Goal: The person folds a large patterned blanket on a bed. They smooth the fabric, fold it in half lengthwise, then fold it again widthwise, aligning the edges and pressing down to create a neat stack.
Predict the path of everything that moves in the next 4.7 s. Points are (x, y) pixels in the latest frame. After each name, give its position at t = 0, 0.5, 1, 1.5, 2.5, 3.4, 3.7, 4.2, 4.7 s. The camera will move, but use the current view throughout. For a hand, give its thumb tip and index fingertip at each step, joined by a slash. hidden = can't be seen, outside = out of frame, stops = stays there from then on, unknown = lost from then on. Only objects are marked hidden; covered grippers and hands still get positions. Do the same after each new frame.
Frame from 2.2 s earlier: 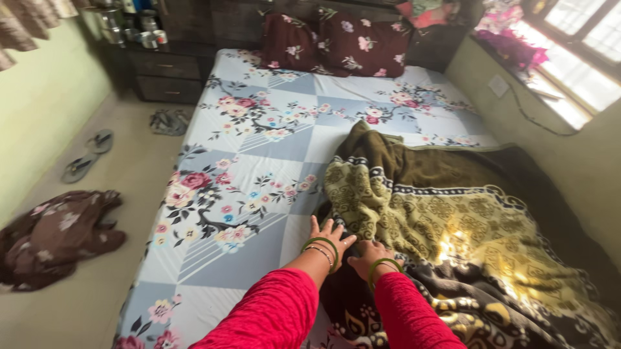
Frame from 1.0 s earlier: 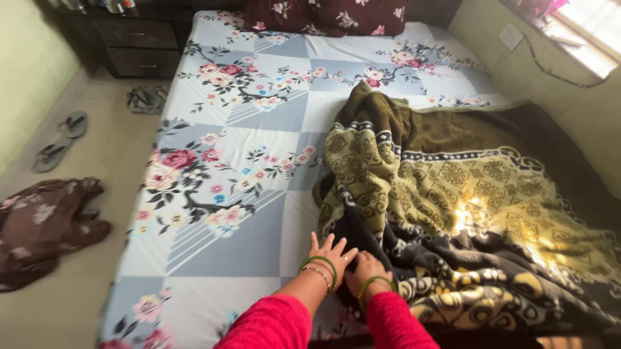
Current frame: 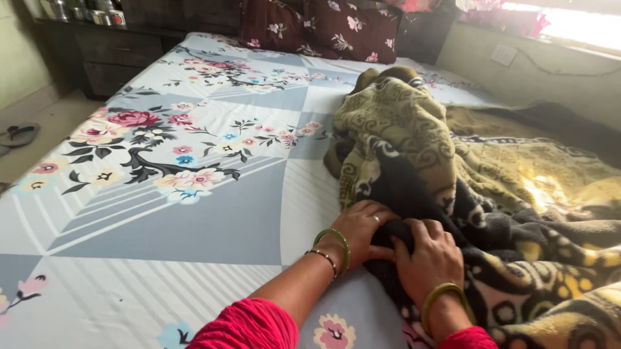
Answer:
olive and black patterned blanket: (471, 199) (478, 187) (483, 179) (490, 190) (482, 183) (467, 178) (460, 171) (445, 181) (438, 177)
left hand: (395, 255)/(397, 214) (371, 230)/(381, 206) (367, 229)/(379, 206) (343, 201)/(371, 185) (296, 181)/(342, 197) (358, 175)/(342, 137) (328, 107)/(340, 105) (291, 179)/(278, 150) (337, 176)/(316, 148)
right hand: (397, 237)/(409, 217) (390, 227)/(403, 217) (395, 212)/(425, 209) (386, 253)/(392, 228) (323, 227)/(342, 184) (409, 230)/(417, 200) (404, 218)/(407, 190) (414, 204)/(417, 177) (410, 198)/(413, 169)

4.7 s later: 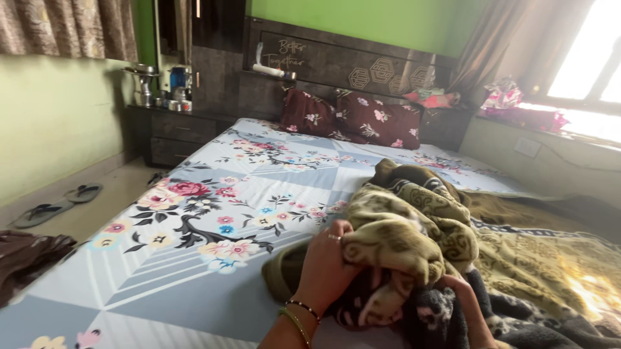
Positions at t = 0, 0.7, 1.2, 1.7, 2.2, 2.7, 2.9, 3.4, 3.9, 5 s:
olive and black patterned blanket: (466, 262) (457, 251) (471, 251) (444, 248) (446, 246) (433, 247) (435, 250) (460, 244) (438, 273) (456, 282)
left hand: (368, 258)/(350, 232) (340, 254)/(328, 210) (350, 236)/(344, 225) (297, 229)/(288, 201) (307, 208)/(278, 182) (280, 248)/(251, 214) (307, 281)/(283, 260) (311, 206)/(300, 182) (243, 295)/(228, 270) (320, 347)/(323, 335)
right hand: (435, 284)/(438, 256) (351, 263)/(372, 221) (381, 270)/(379, 240) (349, 270)/(357, 238) (365, 270)/(359, 235) (344, 262)/(368, 221) (342, 258)/(363, 224) (319, 204)/(335, 165) (319, 327)/(327, 265) outside/(385, 323)

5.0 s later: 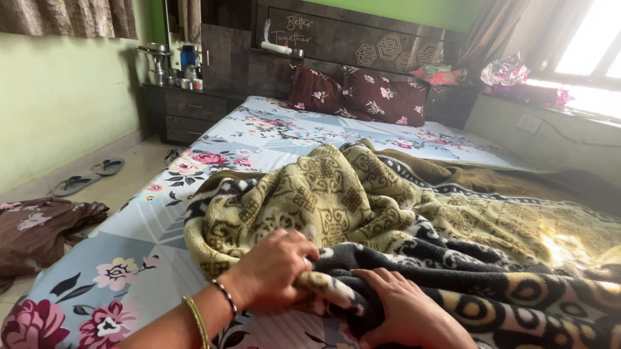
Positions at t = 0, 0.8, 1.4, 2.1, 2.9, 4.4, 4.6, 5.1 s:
olive and black patterned blanket: (412, 233) (413, 237) (417, 235) (430, 229) (400, 233) (411, 241) (433, 253) (451, 268)
left hand: (298, 283)/(302, 275) (317, 263)/(317, 254) (320, 243)/(312, 230) (320, 239)/(319, 236) (319, 243)/(313, 238) (342, 278)/(335, 270) (344, 297)/(345, 274) outside/(346, 279)
right hand: (364, 340)/(353, 267) (377, 273)/(376, 271) (392, 240)/(398, 231) (374, 272)/(376, 269) (362, 272)/(372, 271) (376, 278)/(383, 277) (377, 283)/(384, 283) outside/(373, 300)

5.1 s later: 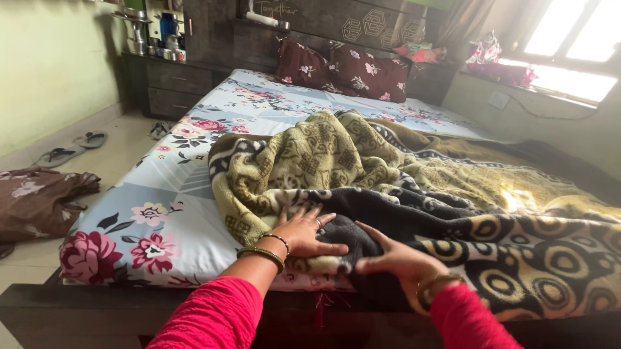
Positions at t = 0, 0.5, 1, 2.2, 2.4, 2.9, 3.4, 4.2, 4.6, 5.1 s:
olive and black patterned blanket: (412, 199) (425, 191) (421, 190) (415, 199) (416, 197) (429, 191) (438, 190) (432, 189) (426, 188) (432, 191)
left hand: (347, 256)/(334, 214) (316, 237)/(325, 223) (320, 261)/(321, 216) (320, 236)/(319, 212) (322, 265)/(315, 243) (313, 157)/(329, 151) (309, 183)/(306, 154) (281, 180)/(278, 184) (302, 205)/(292, 203) (306, 220)/(301, 195)
right hand: (359, 258)/(355, 227) (358, 239)/(355, 218) (359, 243)/(365, 241) (336, 291)/(334, 244) (348, 261)/(341, 238) (346, 223)/(365, 174) (386, 194)/(389, 172) (394, 217)/(401, 194) (392, 225)/(393, 201) (390, 227)/(393, 205)

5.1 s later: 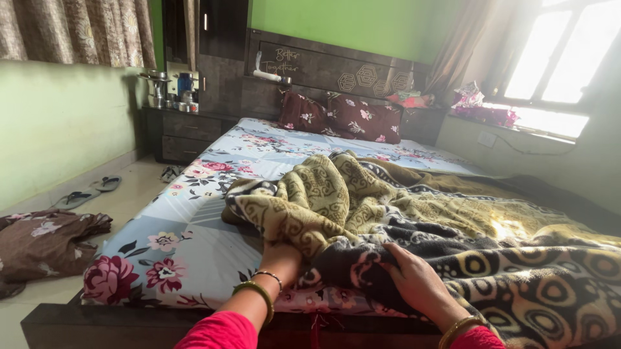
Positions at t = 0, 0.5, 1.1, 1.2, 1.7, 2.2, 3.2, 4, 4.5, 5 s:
olive and black patterned blanket: (422, 228) (422, 219) (406, 241) (404, 243) (405, 239) (412, 245) (420, 243) (398, 234) (391, 228) (395, 235)
left hand: (306, 260)/(301, 236) (234, 127)/(232, 122) (290, 221)/(293, 228) (317, 248)/(313, 248) (314, 267)/(311, 254) (284, 197)/(279, 203) (346, 274)/(332, 255) (334, 249)/(324, 235) (337, 218)/(330, 197) (346, 233)/(337, 218)
right hand: (385, 263)/(387, 242) (365, 236)/(380, 210) (346, 264)/(351, 263) (345, 271)/(346, 266) (351, 266)/(356, 243) (349, 249)/(360, 213) (357, 277)/(364, 249) (385, 257)/(379, 247) (394, 243)/(391, 226) (380, 250)/(383, 242)

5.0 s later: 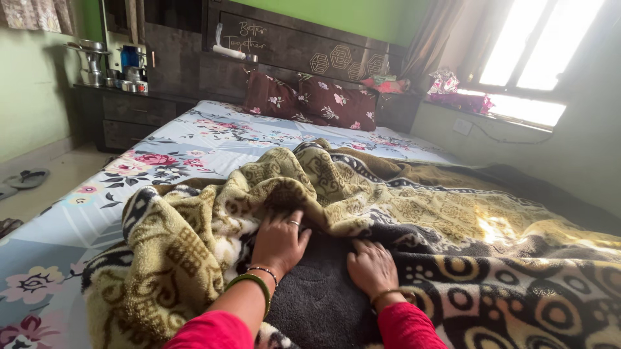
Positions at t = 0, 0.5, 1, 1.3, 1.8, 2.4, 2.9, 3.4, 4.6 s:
olive and black patterned blanket: (369, 233) (369, 231) (365, 225) (362, 214) (364, 221) (350, 220) (340, 204) (341, 196) (337, 184)
left hand: (312, 233)/(302, 213) (324, 254)/(305, 228) (322, 251)/(304, 226) (322, 250)/(305, 225) (313, 233)/(302, 218) (297, 223)/(293, 217) (295, 165)/(293, 165) (313, 179)/(305, 170) (317, 152)/(317, 152)
right hand: (352, 250)/(355, 239) (406, 255)/(417, 246) (336, 247)/(339, 236) (331, 242)/(345, 230) (351, 225)/(366, 208) (330, 238)/(330, 218) (347, 181)/(348, 184) (335, 199)/(330, 192) (356, 160)/(356, 157)

